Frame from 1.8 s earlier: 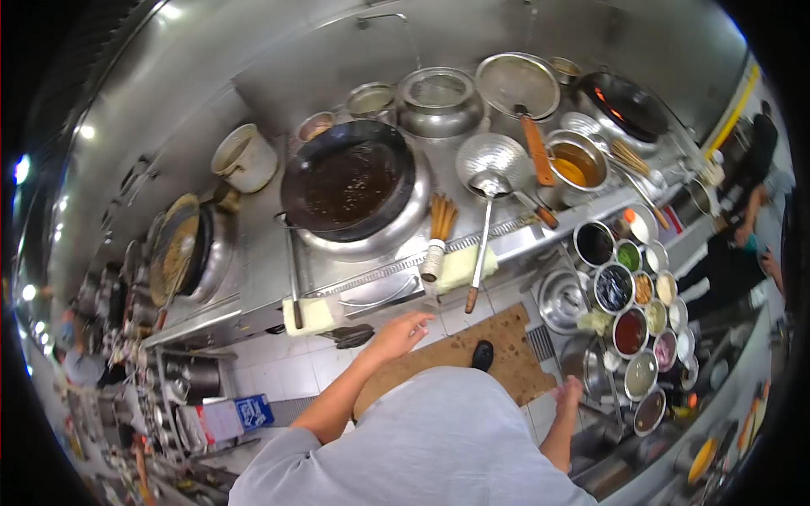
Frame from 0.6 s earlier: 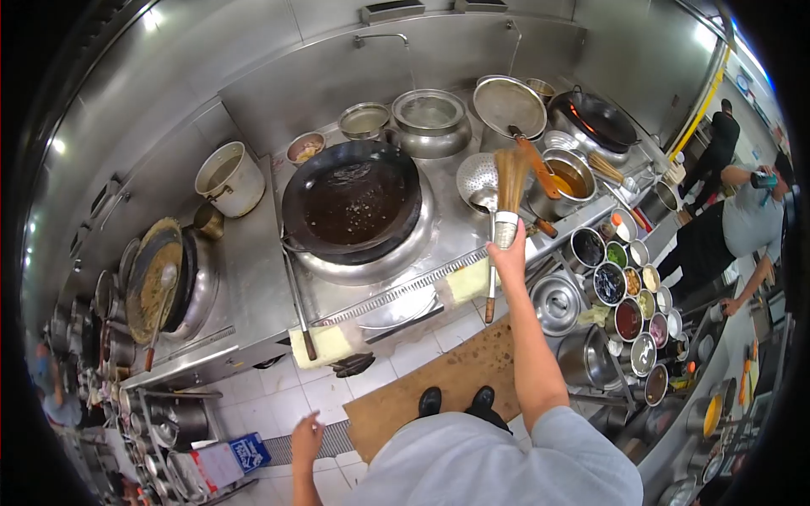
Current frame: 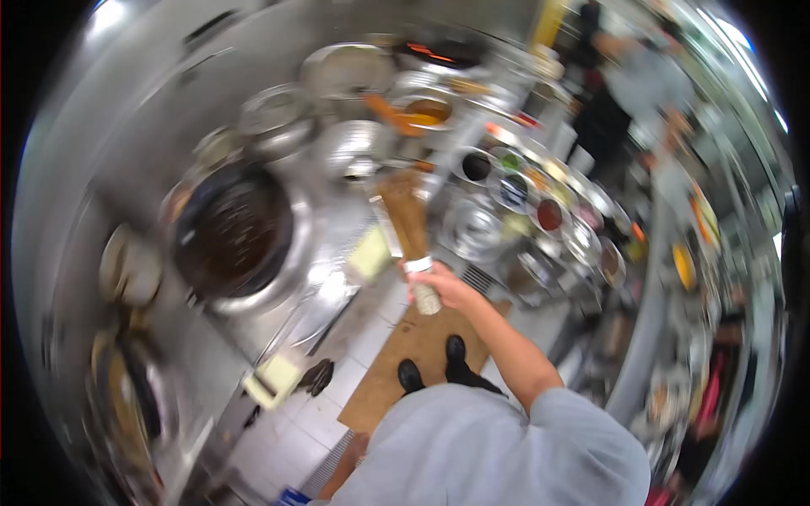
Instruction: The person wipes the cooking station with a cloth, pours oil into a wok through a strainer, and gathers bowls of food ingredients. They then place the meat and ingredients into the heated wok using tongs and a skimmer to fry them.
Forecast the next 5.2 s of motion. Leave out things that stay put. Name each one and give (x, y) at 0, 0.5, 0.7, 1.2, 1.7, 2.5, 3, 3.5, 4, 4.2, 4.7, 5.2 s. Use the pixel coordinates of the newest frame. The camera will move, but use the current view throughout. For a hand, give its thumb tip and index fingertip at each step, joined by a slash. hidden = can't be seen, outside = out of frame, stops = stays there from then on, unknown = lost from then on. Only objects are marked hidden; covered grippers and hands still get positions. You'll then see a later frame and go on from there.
bamboo wok brush: (411, 240) (547, 397) (574, 420) hidden hidden hidden hidden hidden hidden hidden hidden hidden
larger steel bowl: hidden (657, 403) (657, 403) (657, 403) (657, 403) (658, 403) (635, 424) (630, 425) (612, 402) (603, 375) (556, 325) (508, 322)
small steel bowl of meat: hidden (683, 401) (683, 401) (683, 401) (683, 401) (683, 401) (683, 401) (683, 401) (683, 401) (683, 401) (675, 406) (665, 412)
sliced meat and ingredient pieces: hidden (657, 403) (657, 403) (657, 403) (657, 403) (659, 403) (635, 423) (629, 424) (612, 402) (602, 377) (555, 325) (508, 322)
left hand: (365, 425)/(364, 418) (390, 373)/(389, 365) (407, 388)/(407, 381) (423, 398)/(420, 393) (442, 369)/(443, 362) (444, 356)/(445, 348) (459, 352)/(460, 345) (575, 383)/(576, 377) (617, 390)/(614, 388) (602, 366)/(598, 369) (544, 343)/(541, 343) (488, 350)/(487, 358)
right hand: (412, 274)/(410, 262) (529, 406)/(538, 407) (568, 413)/(565, 424) (589, 397)/(584, 407) (540, 394)/(540, 384) (653, 414)/(648, 413) (626, 458)/(621, 456) (630, 440)/(628, 437) (620, 418)/(617, 413) (634, 404)/(638, 398) (661, 404)/(664, 401) (648, 403)/(650, 402)

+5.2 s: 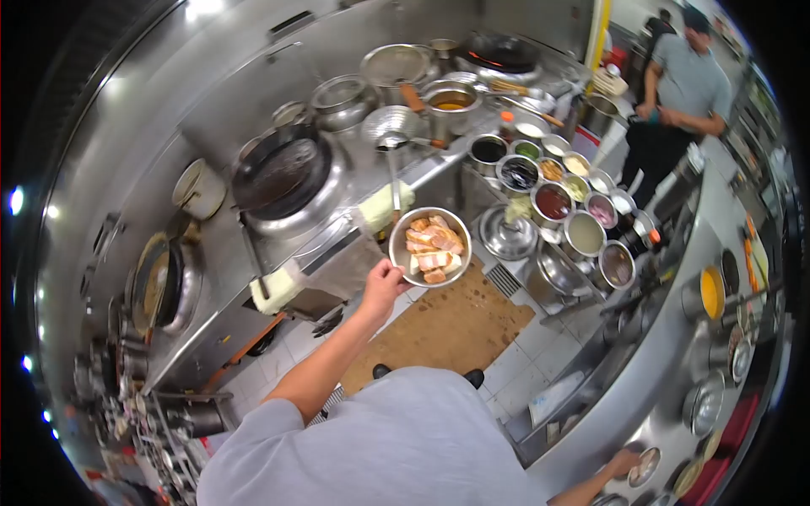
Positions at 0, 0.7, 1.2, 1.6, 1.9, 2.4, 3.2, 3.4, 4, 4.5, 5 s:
larger steel bowl: (430, 247) (240, 337) (224, 413) (234, 379) (236, 329) (248, 311) (246, 316) (251, 313) (270, 249) (324, 210) (334, 215)
small steel bowl of meat: (644, 467) (298, 280) (228, 266) stops
long steel ladle: (394, 177) (394, 177) (394, 177) (394, 177) (394, 177) (384, 163) (361, 206) stops
perforated steel skimmer: (391, 126) (391, 126) (391, 126) (391, 126) (391, 126) (391, 126) (391, 126) (391, 126) (391, 128) (402, 138) (402, 139)
sliced meat and ingredient pieces: (432, 248) (247, 338) (230, 415) (240, 382) (244, 332) (253, 317) (257, 322) (260, 320) (274, 266) (328, 230) (345, 234)
left hand: (401, 264)/(398, 269) (238, 357)/(236, 358) (232, 429)/(233, 433) (238, 398)/(238, 400) (235, 350)/(235, 354) (243, 333)/(243, 335) (243, 337)/(241, 341) (247, 335)/(245, 339) (261, 275)/(260, 278) (306, 228)/(304, 232) (316, 230)/(312, 235)
right hand: (630, 449)/(634, 450) (308, 312)/(301, 303) (229, 290)/(225, 284) (333, 311)/(335, 293) (402, 206)/(406, 215) (369, 184)/(379, 183) (359, 242)/(378, 229) (400, 206)/(414, 189) (430, 154)/(434, 137) (424, 167)/(441, 164) (393, 165)/(394, 150)

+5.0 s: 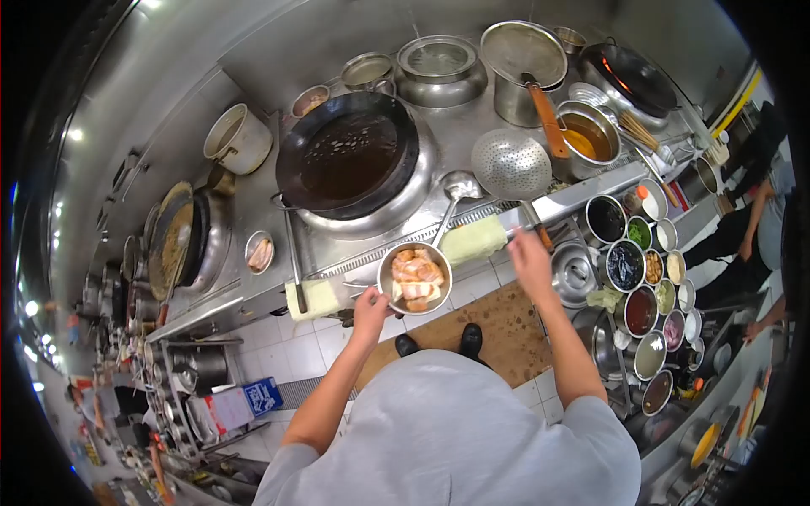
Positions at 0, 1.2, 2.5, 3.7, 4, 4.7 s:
larger steel bowl: (415, 278) (485, 165) outside hidden hidden hidden
beige cloth towel: hidden hidden (407, 292) (407, 292) (407, 292) (392, 321)
sliced meat and ingredient pieces: (416, 278) (518, 162) (513, 167) stops
left hand: (387, 292)/(381, 299) (340, 419)/(338, 419) (391, 374)/(394, 369) (398, 392)/(395, 369) (366, 328)/(354, 319) (382, 343)/(387, 348)
right hand: (515, 244)/(523, 223) (508, 178)/(494, 185) outside outside (496, 470)/(517, 460) (384, 350)/(384, 343)

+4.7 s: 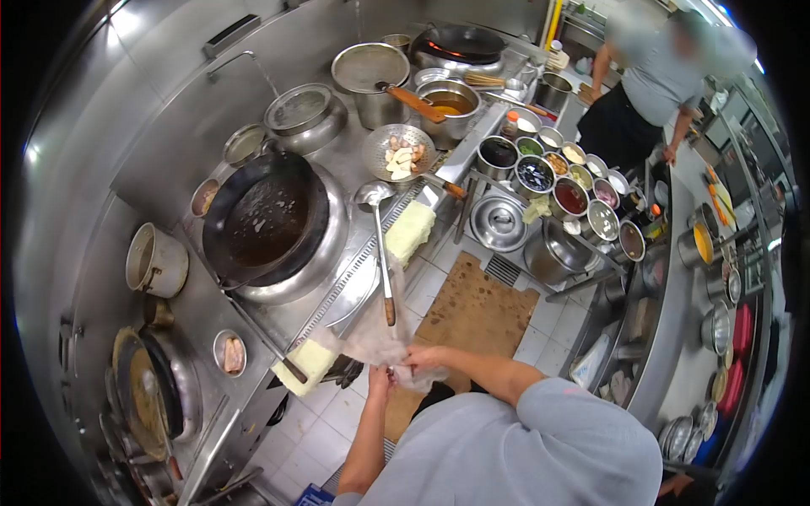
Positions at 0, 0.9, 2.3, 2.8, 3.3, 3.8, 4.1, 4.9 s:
beige cloth towel: (383, 344) (391, 327) hidden hidden hidden hidden hidden hidden
white paper tissue: hidden hidden (503, 229) (493, 182) (507, 178) (469, 155) (436, 184) (429, 183)
left hand: (392, 358)/(399, 361) (412, 329)/(417, 327) (494, 220)/(490, 218) (487, 185)/(476, 177) (495, 183)/(488, 177) (448, 189)/(456, 188) (447, 191)/(452, 189) (435, 187)/(440, 195)
right hand: (399, 362)/(393, 359) (522, 318)/(517, 308) (506, 216)/(500, 213) (505, 175)/(496, 169) (510, 166)/(504, 169) (476, 160)/(474, 151) (435, 181)/(436, 178) (418, 172)/(418, 182)

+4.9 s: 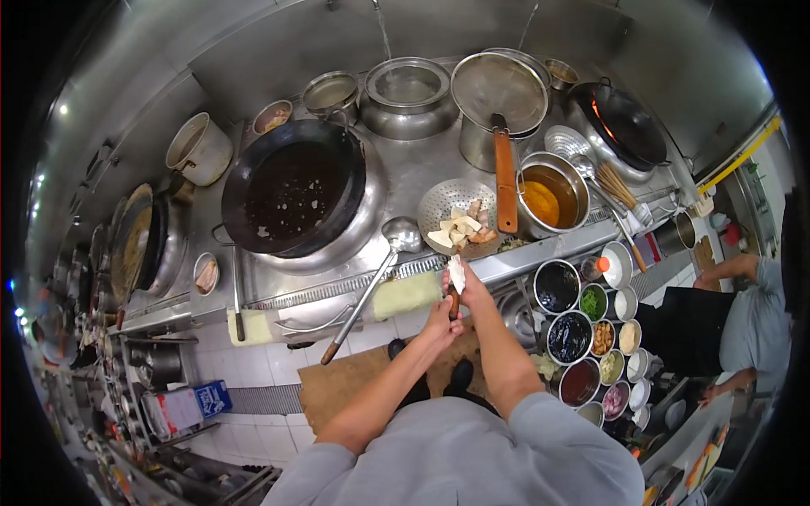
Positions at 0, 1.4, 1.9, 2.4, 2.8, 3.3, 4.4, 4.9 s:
white paper tissue: (457, 272) (490, 316) (467, 266) (554, 224) (491, 152) (489, 226) (551, 163) (519, 139)
left hand: (448, 291)/(449, 300) (432, 302)/(453, 304) (452, 301)/(458, 307) (493, 231)/(504, 232) (488, 207)/(494, 212) (475, 189)/(474, 189) (502, 191)/(506, 203) (514, 177)/(521, 188)
right hand: (457, 252)/(447, 264) (496, 300)/(492, 313) (465, 271)/(471, 259) (560, 223)/(564, 211) (498, 151)/(492, 146) (492, 217)/(494, 208) (554, 162)/(557, 154) (527, 144)/(525, 133)

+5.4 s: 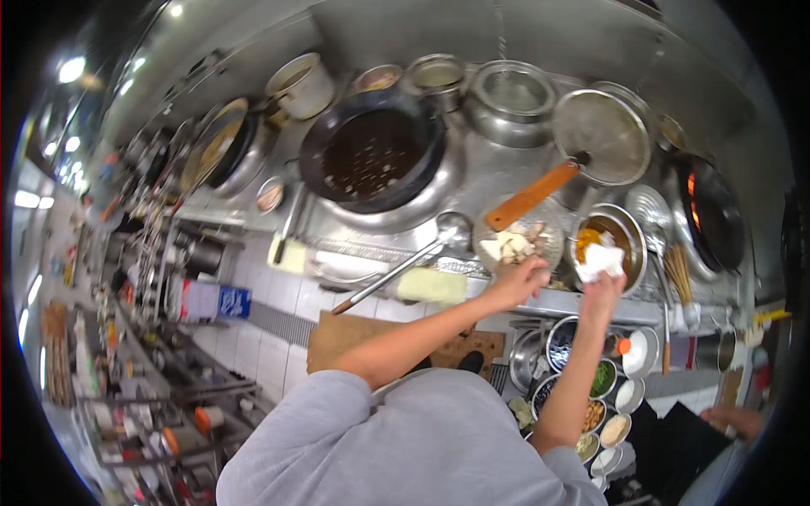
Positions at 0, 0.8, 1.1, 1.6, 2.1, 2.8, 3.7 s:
long steel ladle: (402, 264) (408, 269) (406, 276) (412, 269) (404, 293) (392, 282) (400, 270)
white paper tissue: (601, 262) (419, 292) (390, 268) (409, 272) (375, 310) (367, 324) (413, 269)
left hand: (547, 272)/(546, 268) (353, 305)/(361, 305) (350, 317)/(357, 304) (353, 308)/(354, 294) (336, 313)/(358, 314) (338, 316)/(331, 297) (347, 314)/(347, 297)
right hand: (602, 265)/(612, 254) (424, 288)/(427, 276) (395, 276)/(388, 268) (401, 274)/(412, 262) (381, 298)/(387, 289) (363, 321)/(372, 309) (418, 267)/(412, 262)

